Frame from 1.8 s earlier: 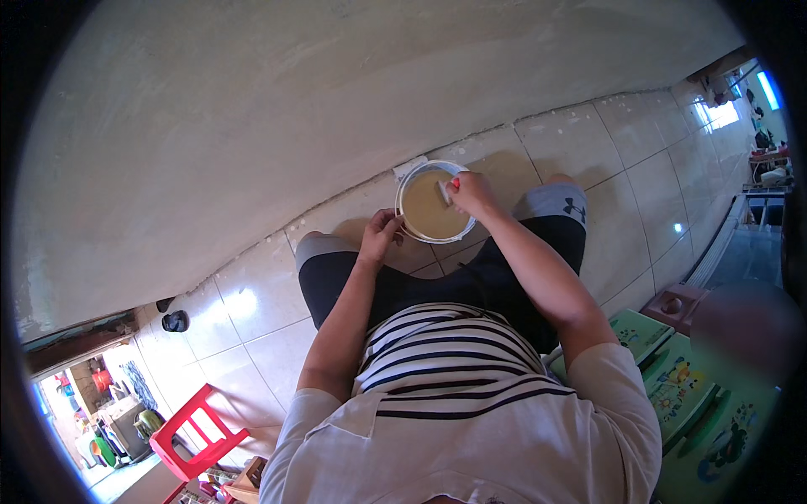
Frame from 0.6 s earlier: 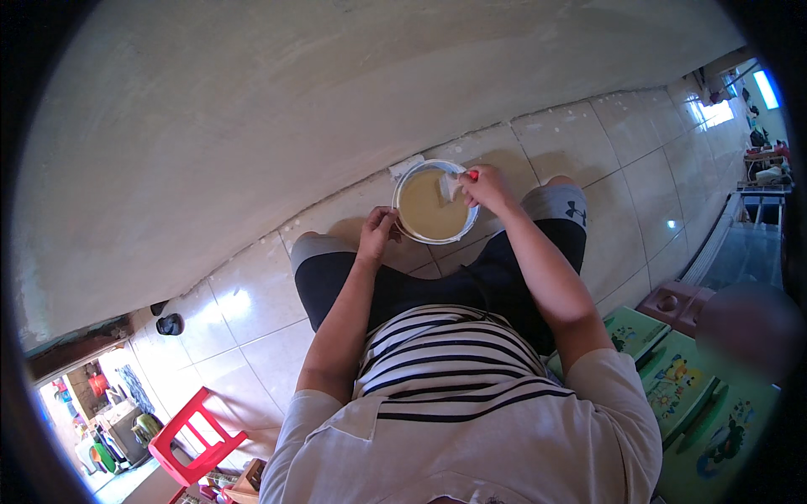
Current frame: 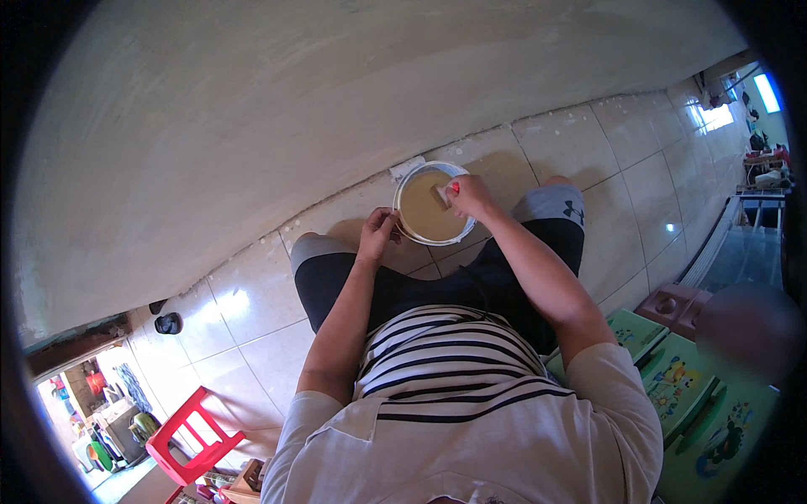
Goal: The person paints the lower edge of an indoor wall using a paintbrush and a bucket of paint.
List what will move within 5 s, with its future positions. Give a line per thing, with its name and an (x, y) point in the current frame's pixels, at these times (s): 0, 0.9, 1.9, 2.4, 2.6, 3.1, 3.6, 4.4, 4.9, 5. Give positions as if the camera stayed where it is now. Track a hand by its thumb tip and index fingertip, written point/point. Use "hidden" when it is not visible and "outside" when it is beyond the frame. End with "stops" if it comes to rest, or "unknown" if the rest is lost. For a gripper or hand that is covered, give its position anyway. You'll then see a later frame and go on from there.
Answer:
paintbrush with pale handle: (449, 193) (467, 196) (465, 114) (557, 80) (450, 98) (513, 84) (446, 97) (578, 80) (377, 147) (407, 128)
right hand: (445, 190)/(451, 199) (498, 189)/(493, 195) (510, 133)/(504, 128) (566, 115)/(563, 104) (457, 149)/(458, 126) (541, 117)/(533, 106) (447, 138)/(453, 111) (573, 102)/(576, 96) (406, 182)/(401, 164) (441, 154)/(432, 141)

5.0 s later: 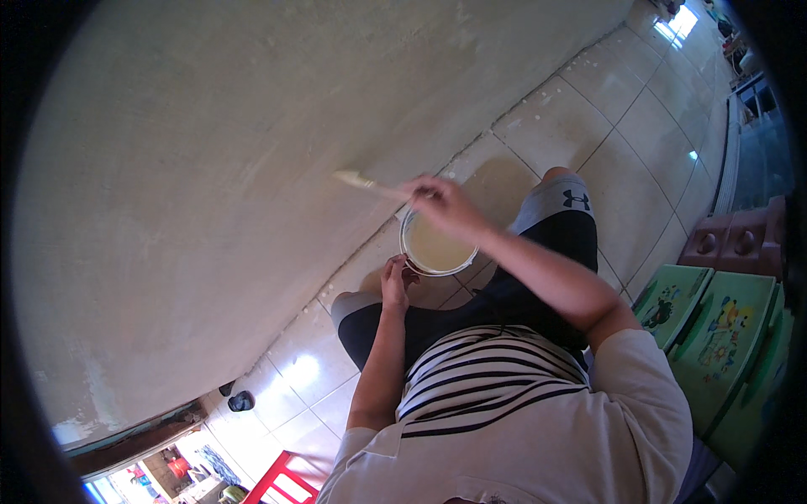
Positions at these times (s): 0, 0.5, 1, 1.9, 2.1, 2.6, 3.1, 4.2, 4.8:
paintbrush with pale handle: (375, 186) (488, 88) (442, 223) (439, 225) (440, 221) (453, 225) (459, 220) (476, 110) (391, 187)
right hand: (412, 198)/(402, 189) (496, 114)/(497, 106) (458, 226)/(454, 220) (447, 226)/(448, 225) (445, 224)/(448, 223) (458, 214)/(462, 215) (484, 200)/(482, 209) (512, 116)/(505, 116) (409, 220)/(407, 206)

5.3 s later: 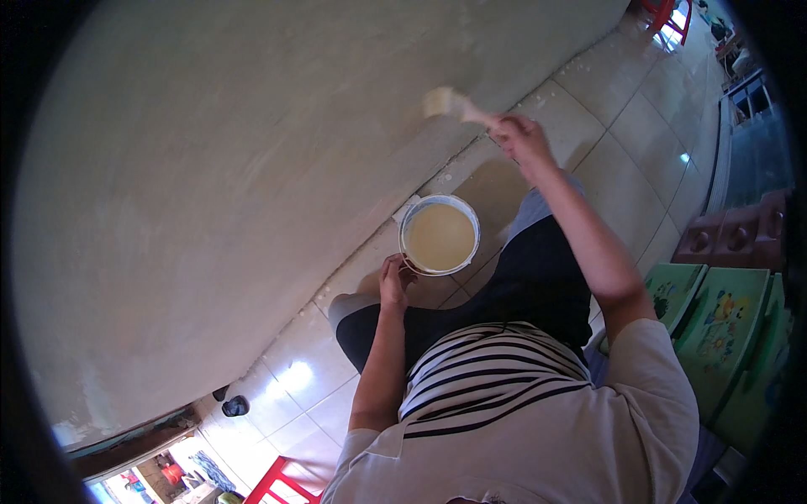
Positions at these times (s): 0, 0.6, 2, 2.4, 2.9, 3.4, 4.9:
paintbrush with pale handle: (463, 110) (385, 198) (369, 208) (494, 111) (379, 209) (498, 104) (439, 230)
right hand: (500, 122)/(493, 121) (404, 223)/(398, 204) (398, 215)/(391, 210) (507, 132)/(503, 123) (394, 234)/(393, 221) (516, 121)/(511, 113) (449, 227)/(451, 225)

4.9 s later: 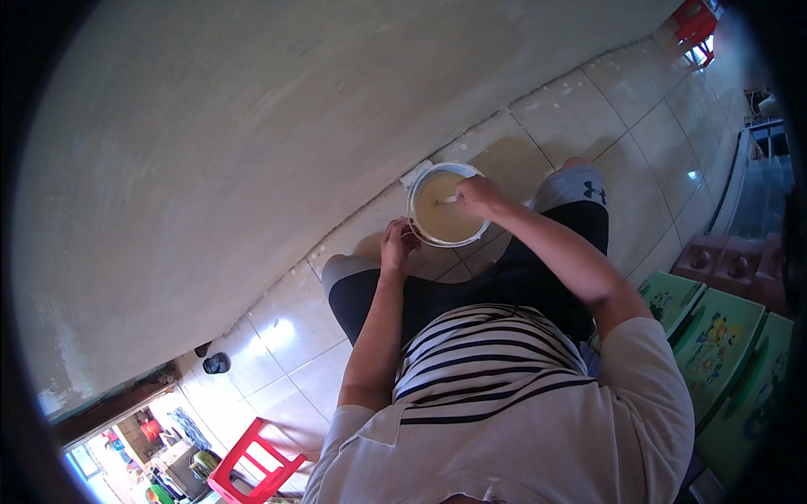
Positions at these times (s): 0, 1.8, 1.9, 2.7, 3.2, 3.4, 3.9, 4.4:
paintbrush with pale handle: (449, 199) (508, 78) (505, 80) (533, 49) (575, 27) (608, 27) (511, 57) (606, 25)
left hand: (400, 219)/(411, 223) (373, 228)/(380, 231) (369, 229)/(376, 232) (314, 271)/(317, 275) stops
right hand: (460, 198)/(462, 197) (530, 102)/(529, 94) (530, 103)/(529, 95) (545, 73)/(545, 67) (597, 46)/(591, 43) (614, 44)/(610, 41) (542, 86)/(536, 80) (612, 41)/(609, 39)

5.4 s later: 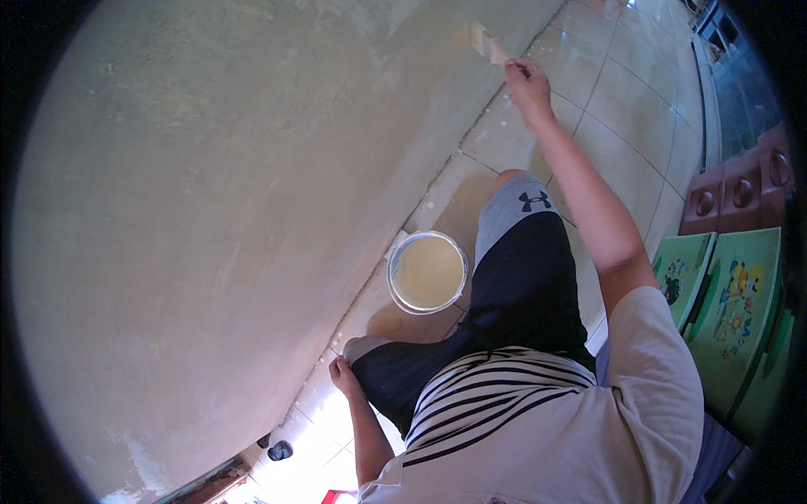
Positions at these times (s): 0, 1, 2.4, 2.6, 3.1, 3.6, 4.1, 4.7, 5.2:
paintbrush with pale handle: (494, 50) (423, 264) (438, 254) (436, 254) (437, 245) (437, 242) (456, 146) (503, 56) (436, 155)
left hand: (339, 357)/(343, 356) (342, 357)/(347, 358) (342, 354)/(345, 354) (342, 355)/(345, 355) (340, 355)/(345, 356) (356, 325)/(359, 325) (393, 308)/(387, 300) (401, 308)/(394, 298) (399, 309)/(394, 297)
right hand: (503, 68)/(502, 68) (434, 265)/(429, 262) (446, 239)/(453, 244) (448, 236)/(453, 241) (452, 220)/(458, 227) (457, 219)/(465, 225) (483, 149)/(481, 147) (512, 70)/(515, 70) (462, 161)/(465, 156)

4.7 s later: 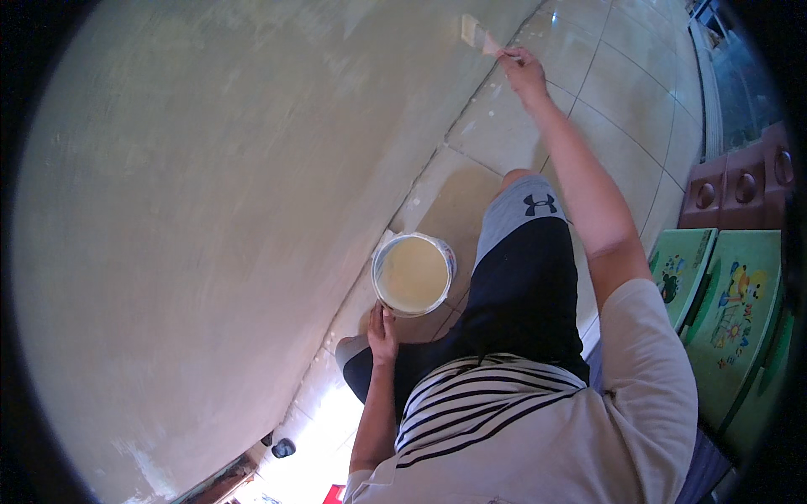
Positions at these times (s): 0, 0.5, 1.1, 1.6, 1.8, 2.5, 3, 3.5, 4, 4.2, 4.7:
paintbrush with pale handle: (487, 43) (415, 153) (483, 34) (493, 14) (469, 15) outside (436, 56) outside (402, 29) (414, 6) outside
right hand: (497, 57)/(500, 56) (443, 158)/(446, 152) (487, 50)/(491, 50) (502, 31)/(508, 33) (479, 32)/(484, 31) outside (462, 64)/(464, 61) outside (437, 42)/(441, 36) (458, 14)/(456, 13) outside

